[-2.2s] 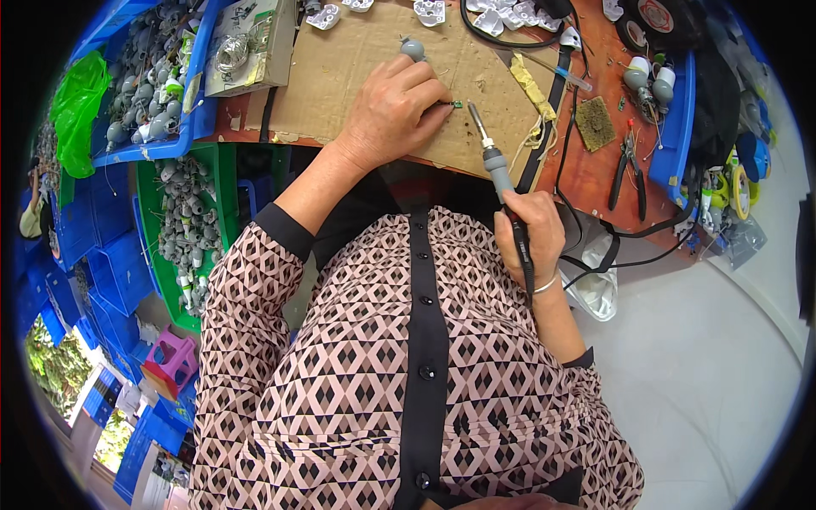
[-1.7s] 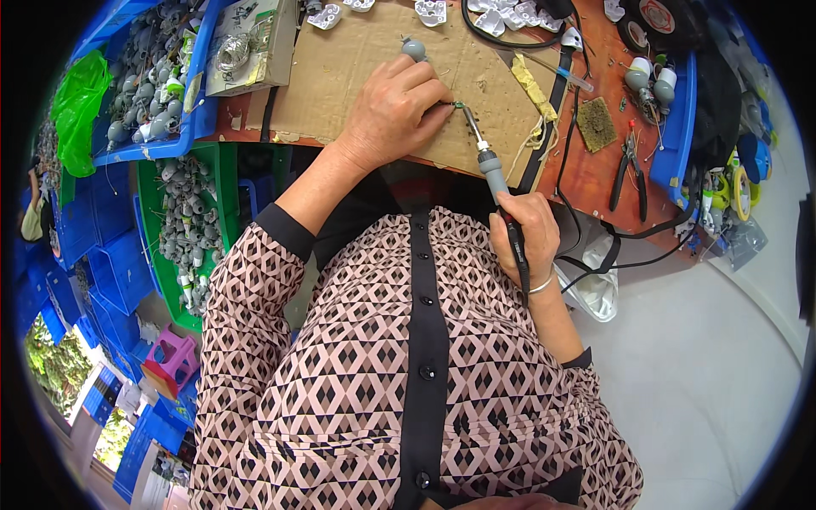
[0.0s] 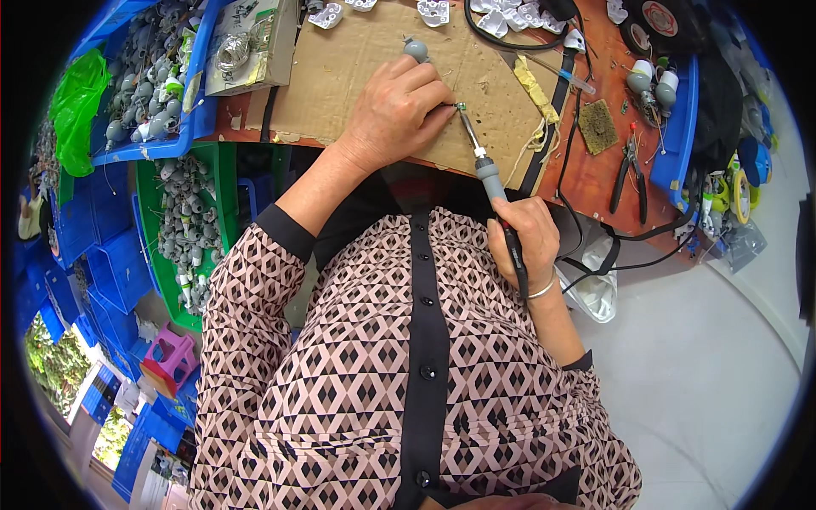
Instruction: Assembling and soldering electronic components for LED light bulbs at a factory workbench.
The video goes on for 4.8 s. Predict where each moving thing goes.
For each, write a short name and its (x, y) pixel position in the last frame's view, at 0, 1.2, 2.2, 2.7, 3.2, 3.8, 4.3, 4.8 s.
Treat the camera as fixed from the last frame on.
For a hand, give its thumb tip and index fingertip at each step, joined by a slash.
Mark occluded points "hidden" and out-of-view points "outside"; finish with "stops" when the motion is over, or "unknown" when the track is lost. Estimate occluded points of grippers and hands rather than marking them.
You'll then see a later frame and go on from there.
gray-handled soldering iron: (491, 181) (585, 147) (653, 192) (632, 169) (621, 168) (619, 168) (626, 45) (628, 48)
gray ball with wire and small circuit board: hidden (427, 47) outside (385, 43) stops
right hand: (498, 220)/(503, 201) (568, 189)/(590, 173) (613, 214)/(624, 200) (596, 193)/(608, 178) (619, 196)/(616, 177) (634, 190)/(623, 173) (599, 80)/(613, 60) (636, 62)/(623, 35)

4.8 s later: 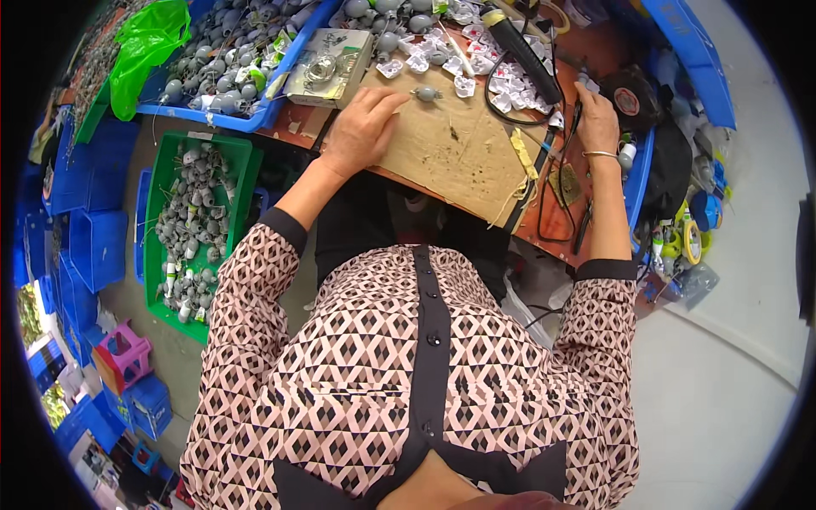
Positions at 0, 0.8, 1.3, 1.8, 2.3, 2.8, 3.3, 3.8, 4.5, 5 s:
gray and white bulb assembly with red dot: hidden hidden hidden outside outside outside (502, 7) (430, 99) (415, 113) (419, 117)
white and green plastic shell: hidden hidden hidden hidden hidden (511, 2) (480, 74) (451, 143) (442, 138) (448, 133)
left hand: (402, 117)/(415, 97) (421, 132)/(423, 123) (430, 128)/(433, 120) (425, 122)/(428, 113) (435, 124)/(436, 118) (442, 123)/(443, 117) (437, 119)/(437, 114) (420, 115)/(431, 78) (414, 130)/(412, 107) (420, 130)/(418, 106)
right hand: (594, 108)/(582, 87) (456, 138)/(462, 131) (447, 36)/(451, 34) (398, 9)/outside outside outside (534, 12)/(528, 7) (455, 77)/(444, 87) (449, 108)/(442, 120) (444, 144)/(443, 117)

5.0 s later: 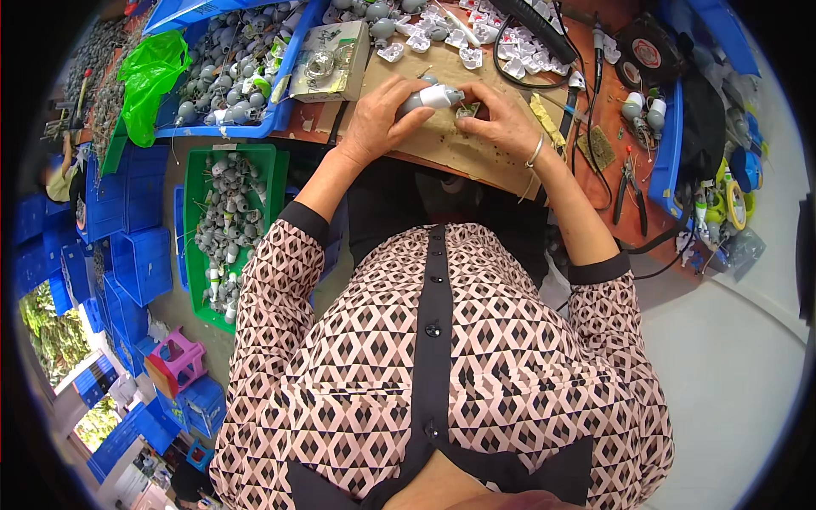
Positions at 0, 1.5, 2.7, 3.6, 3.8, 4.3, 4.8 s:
gray and white bulb assembly with red dot: (433, 97) (461, 119) (467, 109) (467, 109) (467, 109) (492, 85) (489, 82)
white and green plastic shell: (467, 112) (521, 101) stops
left hand: (436, 111)/(432, 86) (455, 132)/(469, 108) (394, 101)/(396, 82) (402, 86)/(406, 62) (421, 98)/(432, 79) (455, 92)/(472, 74) (457, 94)/(469, 69)
right hand: (464, 124)/(460, 95) (432, 55)/(416, 48) (413, 44)/(413, 50) (450, 24)/(450, 17) (490, 104)/(486, 80) (492, 132)/(482, 91) (493, 131)/(490, 86)

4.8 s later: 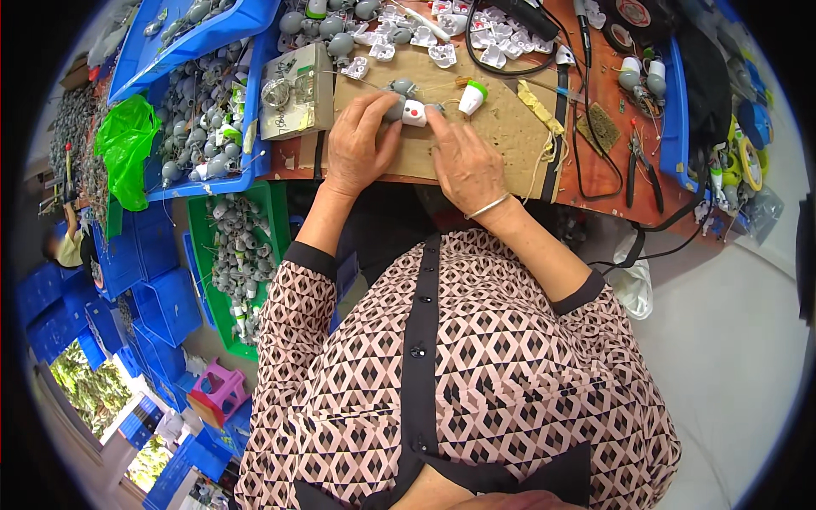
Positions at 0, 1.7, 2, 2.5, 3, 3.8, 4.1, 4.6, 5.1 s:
gray and white bulb assembly with red dot: (413, 113) hidden (415, 107) (396, 130) hidden hidden hidden hidden hidden
white and green plastic shell: (473, 97) (473, 97) (468, 109) (461, 127) (449, 144) (456, 137) (456, 134) (453, 126) (455, 134)
left hand: (402, 125)/(402, 99) (412, 118)/(409, 93) (407, 122)/(406, 95) (399, 137)/(396, 112) (438, 152)/(435, 130) (437, 149)/(434, 129) (432, 146)/(433, 134) (439, 136)/(436, 131) (437, 140)/(435, 136)
right hand: (446, 152)/(426, 110) (322, 71)/(331, 68) (409, 54)/(406, 43) (471, 138)/(471, 115) (451, 156)/(455, 132) (463, 138)/(470, 130) (470, 127)/(476, 125) (459, 145)/(461, 116) (465, 148)/(469, 124)

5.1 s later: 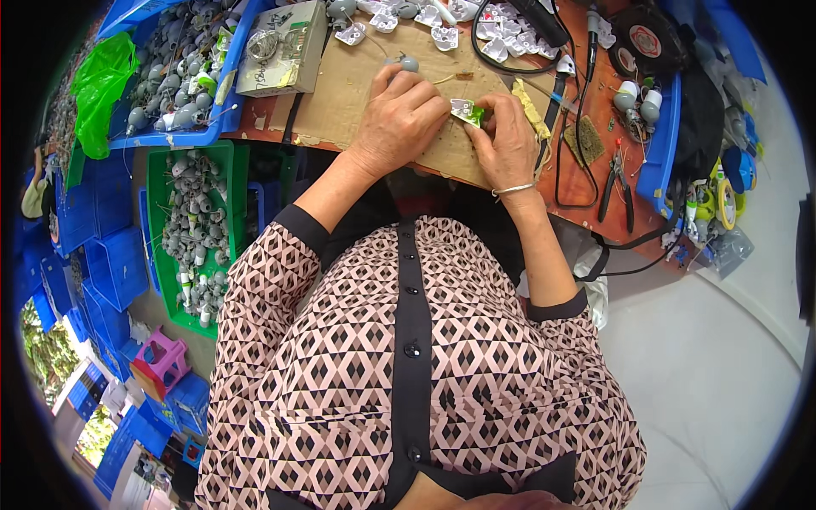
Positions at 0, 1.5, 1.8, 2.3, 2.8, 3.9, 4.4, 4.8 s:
white and green plastic shell: (467, 112) (459, 105) (463, 95) (463, 103) (459, 101) stops
left hand: (448, 114)/(449, 109) (457, 115)/(456, 89) (461, 108)/(464, 83) (478, 113)/(473, 90) stops
right hand: (475, 129)/(487, 105) (483, 104)/(473, 96) (487, 96)/(478, 89) (555, 75)/(556, 71) (489, 116)/(491, 99) (484, 111)/(492, 101) stops

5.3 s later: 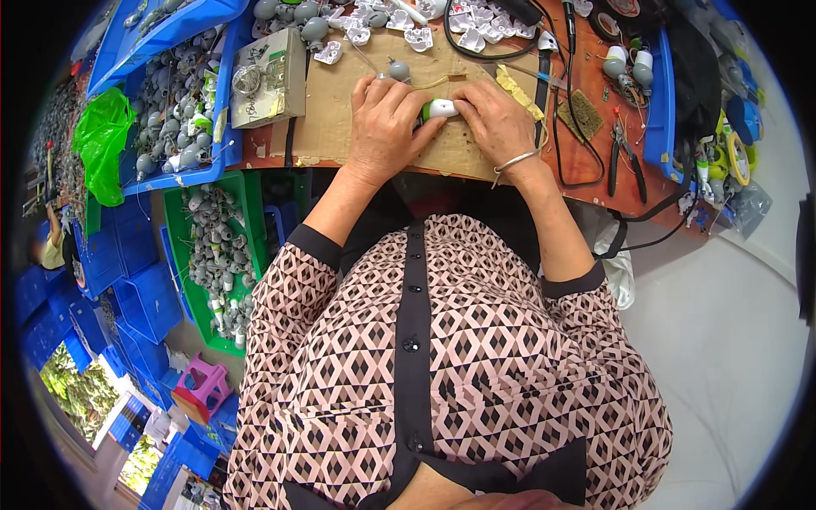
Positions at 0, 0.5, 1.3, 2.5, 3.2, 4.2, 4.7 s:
gray and white bulb assembly with red dot: hidden hidden (417, 102) (410, 99) (372, 112) (374, 140) hidden
white and green plastic shell: (439, 110) (435, 109) (429, 101) (430, 81) (430, 81) (413, 110) (448, 99)
left hand: (446, 119)/(434, 101) (444, 119)/(432, 97) (422, 120)/(428, 82) (429, 114)/(425, 86) (362, 93)/(355, 74) (389, 138)/(377, 117) (412, 129)/(404, 109)
right hand: (462, 107)/(465, 101) (461, 106)/(462, 101) (457, 109)/(466, 91) (558, 146)/(559, 140) (454, 106)/(457, 98) (416, 114)/(405, 101) (440, 116)/(441, 102)

